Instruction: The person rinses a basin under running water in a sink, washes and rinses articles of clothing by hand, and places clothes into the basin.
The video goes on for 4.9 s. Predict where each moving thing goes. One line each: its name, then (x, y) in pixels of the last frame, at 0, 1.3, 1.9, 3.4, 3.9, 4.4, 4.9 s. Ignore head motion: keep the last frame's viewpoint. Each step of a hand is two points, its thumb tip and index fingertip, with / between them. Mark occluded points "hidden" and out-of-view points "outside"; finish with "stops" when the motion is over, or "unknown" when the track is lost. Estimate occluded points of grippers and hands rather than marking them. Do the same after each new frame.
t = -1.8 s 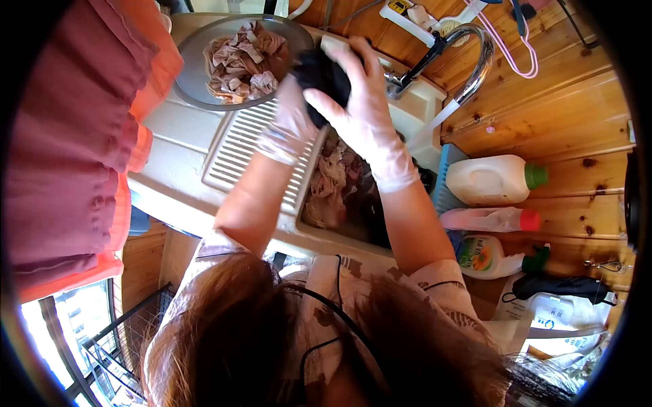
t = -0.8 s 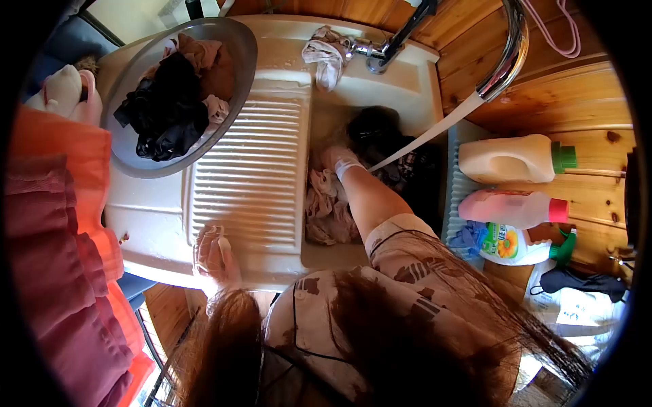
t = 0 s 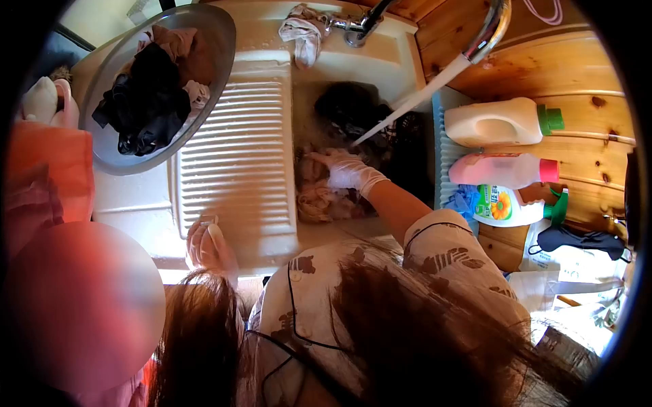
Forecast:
lavender underwear: hidden (367, 122) (374, 94) (416, 116) (408, 125) (410, 125) (441, 121)
left hand: (212, 229)/(212, 222) (269, 200)/(263, 180) (358, 71)/(354, 61) (355, 36)/(410, 43) (406, 34)/(445, 75) (395, 38)/(420, 68) (426, 47)/(412, 72)
right hand: (320, 178)/(315, 151) (384, 99)/(378, 100) (428, 93)/(426, 93) (450, 140)/(443, 129) (422, 140)/(415, 97) (465, 120)/(454, 106) (514, 100)/(515, 82)

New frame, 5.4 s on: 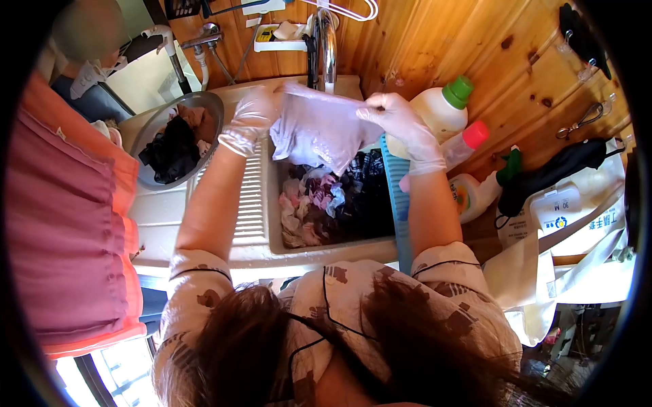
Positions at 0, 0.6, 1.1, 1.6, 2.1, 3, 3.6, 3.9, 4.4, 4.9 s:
lavender underwear: (319, 127) (315, 150) (317, 155) (323, 178) (324, 165) (327, 155) (324, 145) (318, 153) (337, 177) (320, 182)
left hand: (282, 86)/(282, 86) (263, 126)/(281, 124) (313, 150)/(322, 149) (314, 164)/(321, 161) (319, 147)/(325, 153) (301, 152)/(291, 141) (337, 149)/(342, 142) (328, 158)/(342, 161) (315, 166)/(346, 176) (324, 179)/(337, 174)
right hand: (356, 120)/(358, 108) (345, 147)/(343, 124) (312, 154)/(319, 154) (311, 151)/(318, 154) (329, 143)/(330, 154) (321, 152)/(315, 135) (332, 119)/(333, 109) (355, 125)/(345, 120) (340, 154)/(338, 149) (332, 178)/(322, 138)

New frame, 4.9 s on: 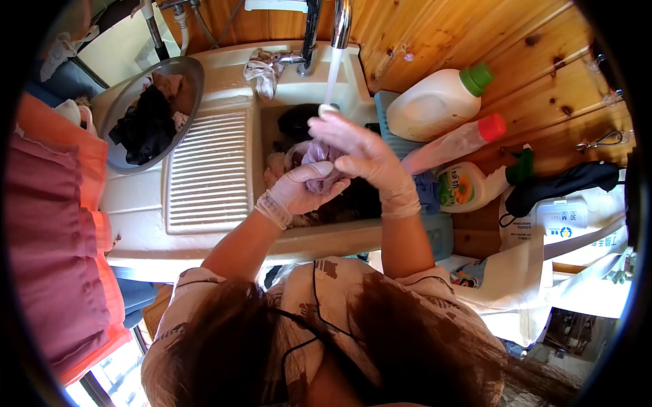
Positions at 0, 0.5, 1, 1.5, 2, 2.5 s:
lavender underwear: (322, 166) (322, 171) (295, 156) (139, 100) (133, 108) (133, 108)
light blue and pink garment: (295, 157) (295, 157) (295, 157) (295, 157) (289, 174) (263, 132)
left hand: (324, 161)/(338, 155) (318, 158)/(354, 172) (319, 175)/(311, 167) (152, 101)/(130, 98) (261, 152)/(258, 145) (252, 153)/(279, 147)
right hand: (340, 164)/(326, 113) (319, 146)/(332, 141) (291, 144)/(302, 146) (282, 151)/(277, 146) (305, 177)/(310, 166) (319, 100)/(314, 97)

